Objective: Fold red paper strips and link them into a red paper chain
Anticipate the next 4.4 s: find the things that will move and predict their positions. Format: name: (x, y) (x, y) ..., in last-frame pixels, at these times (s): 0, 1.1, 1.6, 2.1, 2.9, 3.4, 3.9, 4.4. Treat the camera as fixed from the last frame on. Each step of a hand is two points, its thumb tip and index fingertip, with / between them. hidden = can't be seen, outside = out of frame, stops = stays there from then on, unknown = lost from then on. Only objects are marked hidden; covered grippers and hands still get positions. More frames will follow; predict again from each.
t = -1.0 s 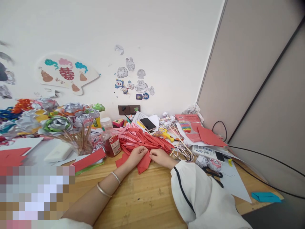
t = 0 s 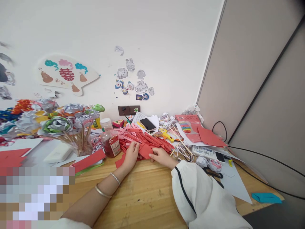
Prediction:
small red paper sheet: (145, 151) (147, 148) (146, 157) (146, 161) (149, 162) stops
left hand: (140, 144)/(140, 147) (142, 147)/(140, 148) (147, 150)/(149, 153) (147, 151)/(148, 152) (149, 150)/(148, 153) (149, 150)/(147, 153) (149, 150)/(149, 153) (150, 153)/(151, 152)
right hand: (149, 155)/(151, 158) (152, 150)/(151, 148) (150, 154)/(152, 152) (151, 154)/(149, 151) (152, 154)/(149, 148) (153, 154)/(148, 148) (151, 154)/(149, 153) (152, 151)/(152, 155)

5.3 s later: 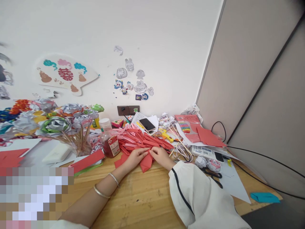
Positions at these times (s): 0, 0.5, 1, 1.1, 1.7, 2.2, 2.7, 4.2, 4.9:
small red paper sheet: (146, 162) (148, 162) (147, 159) (147, 159) (147, 163) (150, 148) (148, 152) stops
left hand: (148, 152)/(151, 149) (150, 154)/(152, 147) (148, 151)/(149, 150) (148, 151)/(149, 151) (150, 153)/(149, 156) (147, 151)/(146, 154) (145, 150)/(149, 147) stops
right hand: (151, 151)/(151, 155) (151, 152)/(153, 157) (151, 148)/(153, 155) (151, 149)/(153, 155) (150, 152)/(152, 156) (155, 145)/(155, 145) (153, 150)/(151, 148) stops

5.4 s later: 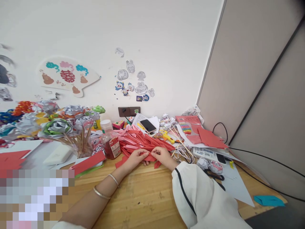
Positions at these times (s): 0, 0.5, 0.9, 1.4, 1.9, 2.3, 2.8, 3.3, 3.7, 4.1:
right hand: (152, 154)/(151, 154) (152, 153)/(153, 155) (153, 152)/(154, 154) (154, 148)/(155, 153) (150, 130)/(150, 127) (154, 129)/(153, 126) (155, 130)/(153, 127) (158, 131)/(155, 127) (156, 150)/(154, 148) (154, 151)/(153, 151)

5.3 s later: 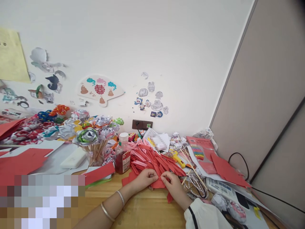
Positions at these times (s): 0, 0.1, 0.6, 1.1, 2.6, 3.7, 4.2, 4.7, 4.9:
small red paper sheet: (159, 182) (159, 181) (158, 183) (158, 183) (158, 170) (160, 171) (159, 174) stops
left hand: (161, 177)/(158, 181) (160, 177)/(158, 181) (160, 178)/(157, 182) (160, 177)/(156, 182) (159, 173)/(158, 172) (155, 168)/(158, 166) (155, 166)/(158, 168) (158, 170)/(157, 172) (159, 171)/(157, 174)
right hand: (163, 176)/(161, 179) (163, 177)/(161, 180) (162, 178)/(161, 181) (163, 178)/(159, 178) (161, 175)/(161, 176) (167, 171)/(164, 167) (167, 173)/(163, 171) (164, 174)/(161, 172) (162, 175)/(160, 175)

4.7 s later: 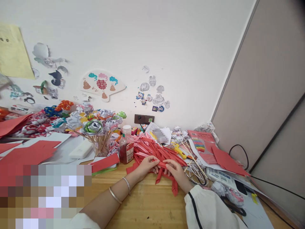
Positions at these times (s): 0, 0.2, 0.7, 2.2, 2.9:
right hand: (166, 164)/(163, 163) (164, 165)/(162, 165) (163, 166)/(163, 168) (165, 168)/(162, 167) (168, 164)/(169, 169)

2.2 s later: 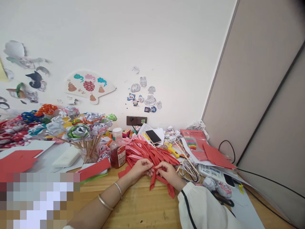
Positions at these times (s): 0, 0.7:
right hand: (158, 169)/(156, 169) (161, 165)/(163, 170)

